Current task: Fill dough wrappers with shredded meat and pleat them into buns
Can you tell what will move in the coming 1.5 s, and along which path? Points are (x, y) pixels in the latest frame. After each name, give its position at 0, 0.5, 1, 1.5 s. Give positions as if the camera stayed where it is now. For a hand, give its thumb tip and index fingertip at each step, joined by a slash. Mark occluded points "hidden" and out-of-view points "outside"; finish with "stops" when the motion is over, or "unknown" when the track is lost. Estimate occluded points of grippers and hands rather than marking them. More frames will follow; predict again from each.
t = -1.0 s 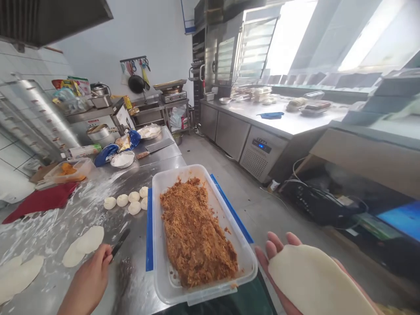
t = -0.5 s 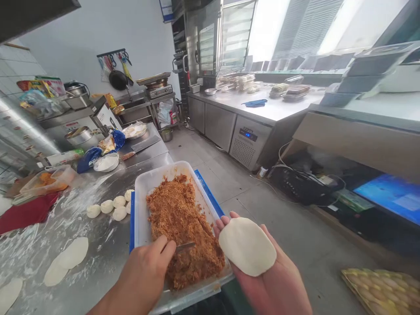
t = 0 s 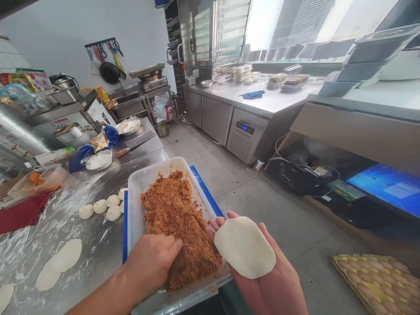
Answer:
flat metal filling spatula: (183, 248) (182, 255) (184, 275) (175, 271)
left hand: (170, 251)/(177, 250) (162, 267)/(172, 271) (178, 276)/(178, 292) (171, 270)/(168, 279)

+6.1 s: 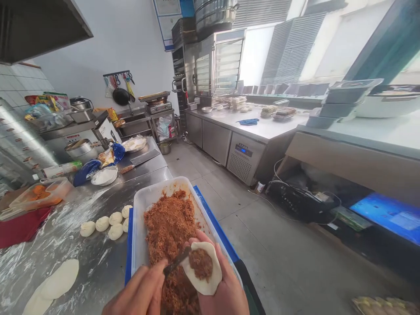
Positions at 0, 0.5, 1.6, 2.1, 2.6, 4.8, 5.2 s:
flat metal filling spatula: hidden hidden (187, 294) (187, 292) (186, 290) (181, 256) (180, 291)
round dough wrapper: (202, 267) (204, 270) (228, 256) (230, 259) (237, 254) (205, 266) (220, 260)
right hand: (213, 239)/(198, 234) (213, 239)/(201, 236) (232, 237)/(222, 233) (236, 237)/(223, 235) (243, 227)/(223, 230) (210, 236)/(199, 233) (226, 238)/(214, 230)

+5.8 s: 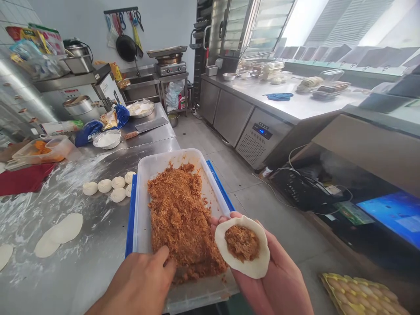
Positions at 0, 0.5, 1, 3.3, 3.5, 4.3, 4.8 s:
round dough wrapper: (242, 246) (243, 245) (246, 246) outside outside outside outside
left hand: (156, 276)/(168, 279) (168, 285)/(175, 282) (174, 268)/(179, 276) unknown
right hand: (254, 220)/(234, 213) (255, 219)/(234, 214) (257, 219)/(236, 215) outside outside outside outside

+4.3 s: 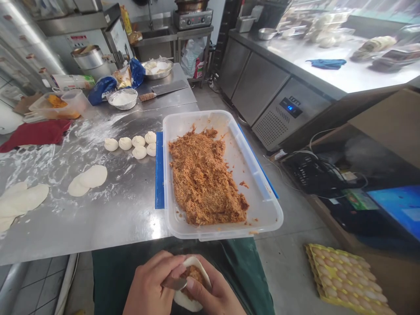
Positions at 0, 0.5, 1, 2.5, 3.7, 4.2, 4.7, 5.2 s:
flat metal filling spatula: (174, 283) (194, 300) (194, 299) (200, 307) (205, 302) (205, 294) (207, 295) (209, 303)
round dough wrapper: (192, 283) (195, 277) (195, 277) (197, 270) (200, 267) (200, 262) (197, 260) (201, 268)
left hand: (180, 266)/(190, 263) (169, 278)/(188, 274) (174, 279)/(191, 274) (176, 277)/(194, 270) (180, 270)/(198, 257) (178, 269)/(196, 252) (180, 269)/(200, 248) (184, 269)/(201, 252)
right hand: (189, 275)/(181, 273) (184, 273)/(184, 276) (186, 282)/(185, 280) (188, 271)/(188, 277) (193, 262)/(188, 265) (198, 255)/(186, 253) (194, 267)/(184, 256) (199, 237)/(190, 258)

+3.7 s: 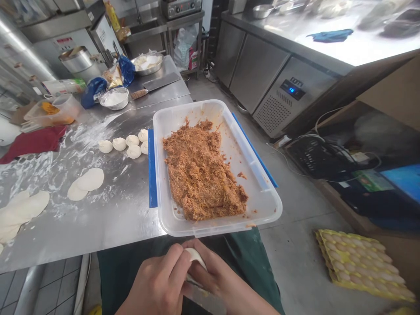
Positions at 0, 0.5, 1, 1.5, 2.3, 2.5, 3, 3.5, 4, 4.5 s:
flat metal filling spatula: (200, 299) (200, 291) (202, 292) (204, 300) (200, 296) (201, 297) (194, 305) (190, 303) (186, 307) (181, 308)
left hand: (175, 268)/(193, 254) (173, 267)/(191, 249) (175, 267)/(194, 245) (179, 266)/(195, 249) (178, 265)/(193, 247) (176, 265)/(191, 246) (177, 268)/(189, 252) (171, 271)/(187, 252) (166, 274)/(184, 255) (165, 279)/(186, 261)
right hand: (185, 260)/(182, 262) (190, 252)/(179, 251) (185, 265)/(178, 254) (193, 233)/(186, 255) (194, 232)/(181, 249) (191, 232)/(183, 255) (188, 233)/(179, 255) (187, 232)/(175, 254) (186, 233)/(179, 255) (185, 235)/(176, 257)

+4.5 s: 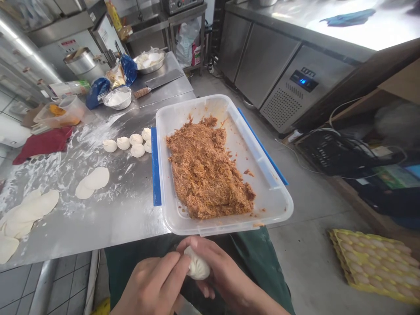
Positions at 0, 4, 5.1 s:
flat metal filling spatula: (187, 308) (79, 202) hidden
round dough wrapper: (197, 264) (126, 154) (126, 154)
round dough wrapper: (96, 179) (72, 228) hidden
left hand: (170, 278)/(191, 261) (85, 208)/(87, 206) unknown

